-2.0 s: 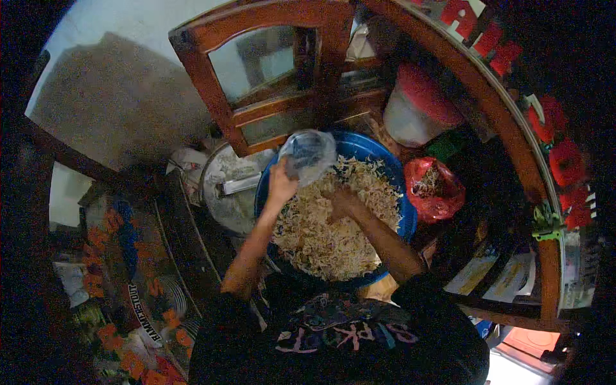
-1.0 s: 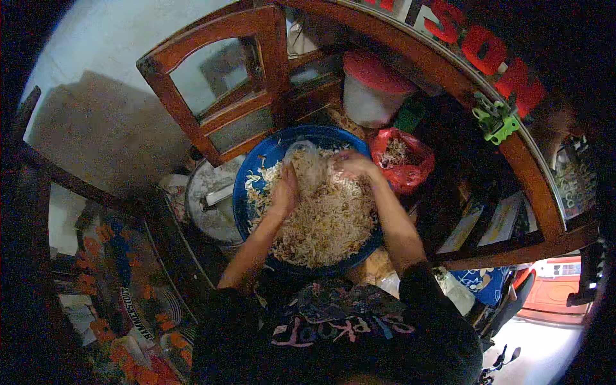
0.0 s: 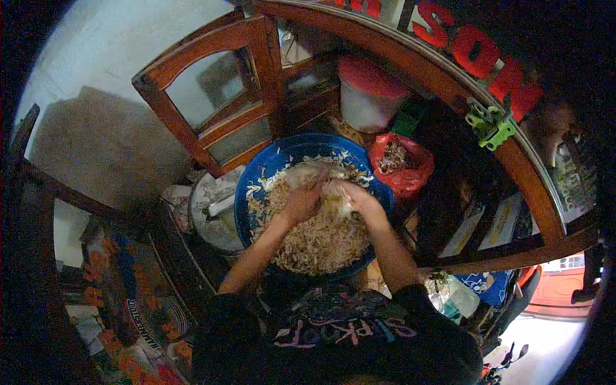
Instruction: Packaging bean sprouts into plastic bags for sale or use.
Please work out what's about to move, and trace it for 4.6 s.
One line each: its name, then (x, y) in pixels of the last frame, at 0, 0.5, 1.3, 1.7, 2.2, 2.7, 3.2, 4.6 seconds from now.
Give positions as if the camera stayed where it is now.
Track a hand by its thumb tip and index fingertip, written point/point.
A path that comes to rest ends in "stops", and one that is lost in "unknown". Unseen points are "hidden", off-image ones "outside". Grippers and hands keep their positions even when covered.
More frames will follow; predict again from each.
clear plastic bag for sprouts: (314, 177) (310, 167) (330, 176) (318, 172) (300, 182) (345, 213) (425, 328) (415, 311)
left hand: (313, 202)/(319, 167) (294, 167)/(286, 145) (317, 190)/(314, 158) (307, 182)/(300, 155) (286, 177)/(281, 154) (349, 157)/(358, 134) (432, 287)/(438, 279) (417, 304)/(426, 285)
right hand: (335, 193)/(330, 186) (325, 186)/(330, 169) (335, 219)/(338, 208) (312, 188)/(309, 165) (328, 180)/(322, 172) (363, 212)/(363, 202) (442, 335)/(447, 332) (406, 318)/(407, 305)

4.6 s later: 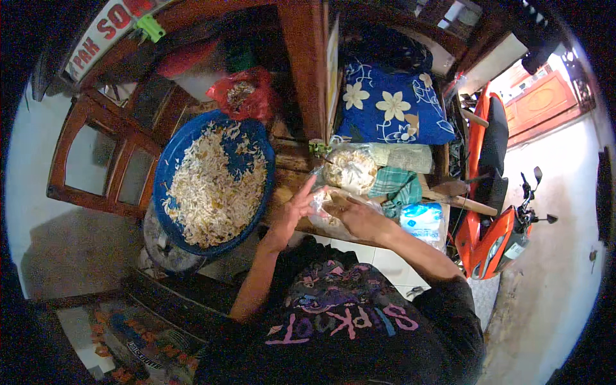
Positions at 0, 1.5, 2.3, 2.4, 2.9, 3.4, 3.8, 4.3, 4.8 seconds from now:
clear plastic bag for sprouts: (332, 211) (344, 244) (336, 238) (337, 232) (349, 215) (343, 208) (339, 211) (337, 219) (340, 229)
handful of bean sprouts: hidden hidden (206, 175) (220, 171) (345, 210) hidden hidden hidden hidden
left hand: (293, 201)/(314, 177) (355, 216)/(364, 201) (322, 220)/(330, 200) (314, 203)/(326, 190) (320, 184)/(325, 166) (305, 181)/(313, 163) (302, 186)/(316, 170) (310, 190)/(317, 174) (334, 214)/(339, 185)
right hand: (342, 223)/(334, 210) (215, 194)/(211, 177) (191, 164)/(193, 166) (208, 162)/(206, 163) (334, 200)/(334, 193) (347, 217)/(337, 205) (357, 218)/(342, 210) (341, 222)/(333, 212) (359, 243)/(351, 234)

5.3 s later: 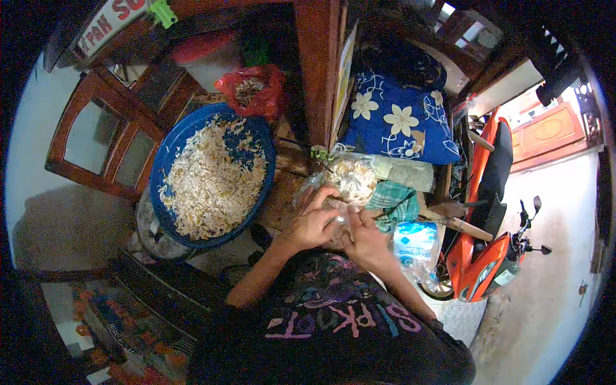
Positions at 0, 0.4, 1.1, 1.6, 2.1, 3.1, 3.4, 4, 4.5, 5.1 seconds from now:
clear plastic bag for sprouts: (335, 221) (325, 216) (330, 220) (330, 222) (323, 218) (321, 219) (323, 220) (333, 220) (384, 226) (394, 188)
left hand: (336, 225)/(338, 212) (336, 233)/(325, 231) (306, 202)/(309, 194) (336, 225)/(338, 210) (328, 221)/(329, 217) (328, 227)/(327, 219) (331, 229)/(330, 227) (333, 228)/(335, 216) (391, 233)/(389, 209) (359, 183)/(359, 165)
right hand: (349, 233)/(352, 211) (339, 230)/(339, 224) (361, 227)/(360, 218) (347, 218)/(348, 209) (348, 229)/(343, 218) (334, 222)/(329, 217) (342, 224)/(335, 219) (354, 223)/(347, 215) (415, 198)/(403, 204) (445, 197)/(441, 190)

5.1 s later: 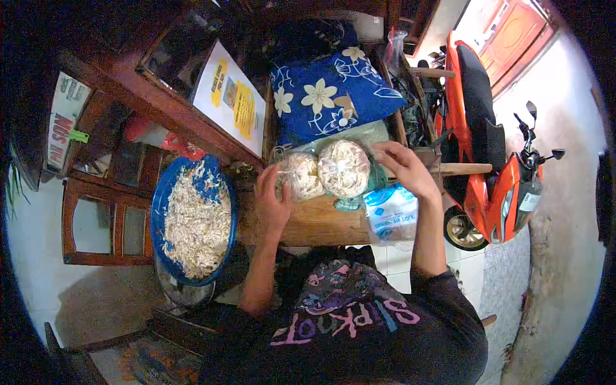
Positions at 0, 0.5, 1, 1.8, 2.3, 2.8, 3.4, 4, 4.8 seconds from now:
clear plastic bag for sprouts: (345, 168) (345, 168) (345, 168) (345, 168) (345, 168) (335, 176) stops
tied clear bag of sprouts: (301, 175) (301, 175) (301, 175) (301, 175) (294, 195) (295, 187) (289, 185) stops
empty clear plastic bag: (267, 204) (267, 204) (267, 204) (281, 203) (286, 218) (289, 212) (298, 231) (271, 199) (197, 219)
green checked cloth: (372, 181) (372, 181) (372, 181) (372, 181) (372, 181) (372, 181) (363, 182) (343, 210) (367, 229)
left hand: (287, 184)/(279, 168) (352, 223)/(350, 213) (370, 220)/(363, 197) (289, 209)/(273, 196) (297, 229)/(294, 221) (314, 218)/(304, 209) (300, 215)/(305, 214) (294, 203)/(291, 203) (186, 238)/(189, 234)
right hand: (382, 159)/(378, 152) (413, 246)/(412, 243) (404, 237)/(404, 230) (334, 232)/(331, 223) (323, 219)/(318, 201) (321, 177)/(315, 162) (356, 192)/(355, 182) (344, 237)/(339, 228) (367, 217)/(365, 209)

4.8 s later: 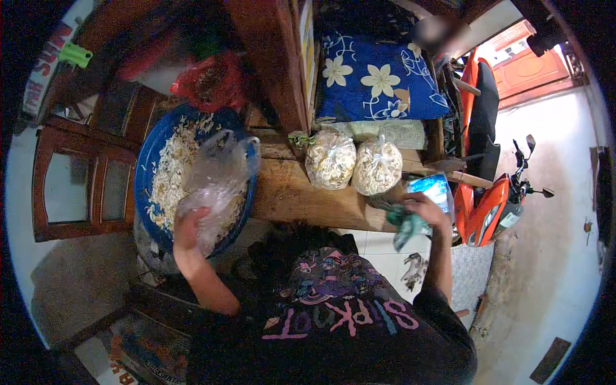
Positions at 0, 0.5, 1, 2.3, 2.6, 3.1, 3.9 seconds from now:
empty clear plastic bag: (218, 185) (175, 185) (155, 223) (320, 252) (401, 238) (408, 193) (227, 125)
green checked cloth: (404, 220) (305, 209) (263, 239) (360, 234) (389, 213) stops
left hand: (205, 209)/(206, 204) (165, 238)/(151, 219) (152, 267)/(147, 250) (329, 290)/(310, 277) (396, 288)/(389, 263) (423, 233)/(421, 210) (202, 138)/(198, 135)
right hand: (408, 210)/(403, 201) (314, 228)/(304, 211) (278, 242)/(262, 235) (367, 254)/(358, 238) (436, 247)/(431, 208) (429, 183)/(419, 172) (234, 132)/(232, 119)

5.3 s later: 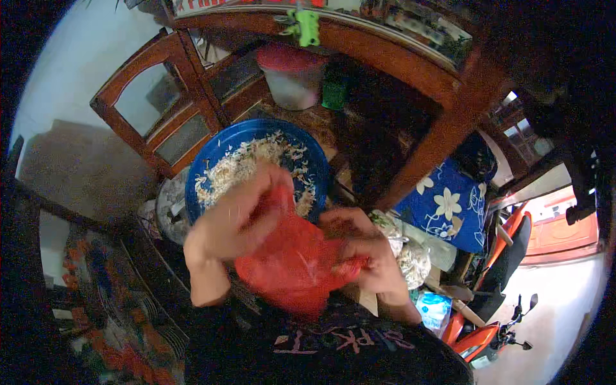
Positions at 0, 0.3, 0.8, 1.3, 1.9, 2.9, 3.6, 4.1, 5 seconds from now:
red plastic bag of scraps: (292, 258) (355, 316) (364, 278) (334, 262) (325, 264) (332, 263) (331, 269) (331, 262) (340, 268)
left hand: (274, 210)/(283, 185) (334, 313)/(347, 287) (354, 268)/(355, 259) (330, 251)/(328, 240) (301, 235)/(295, 225) (327, 259)/(334, 255) (327, 255)/(327, 248) (327, 252)/(324, 247) (327, 260)/(331, 253)
right hand: (329, 266)/(339, 257) (358, 320)/(346, 307) (394, 266)/(390, 246) (361, 254)/(353, 247) (356, 272)/(361, 258) (339, 237)/(338, 240) (340, 262)/(335, 257) (342, 259)/(339, 251) (326, 239)/(326, 235)

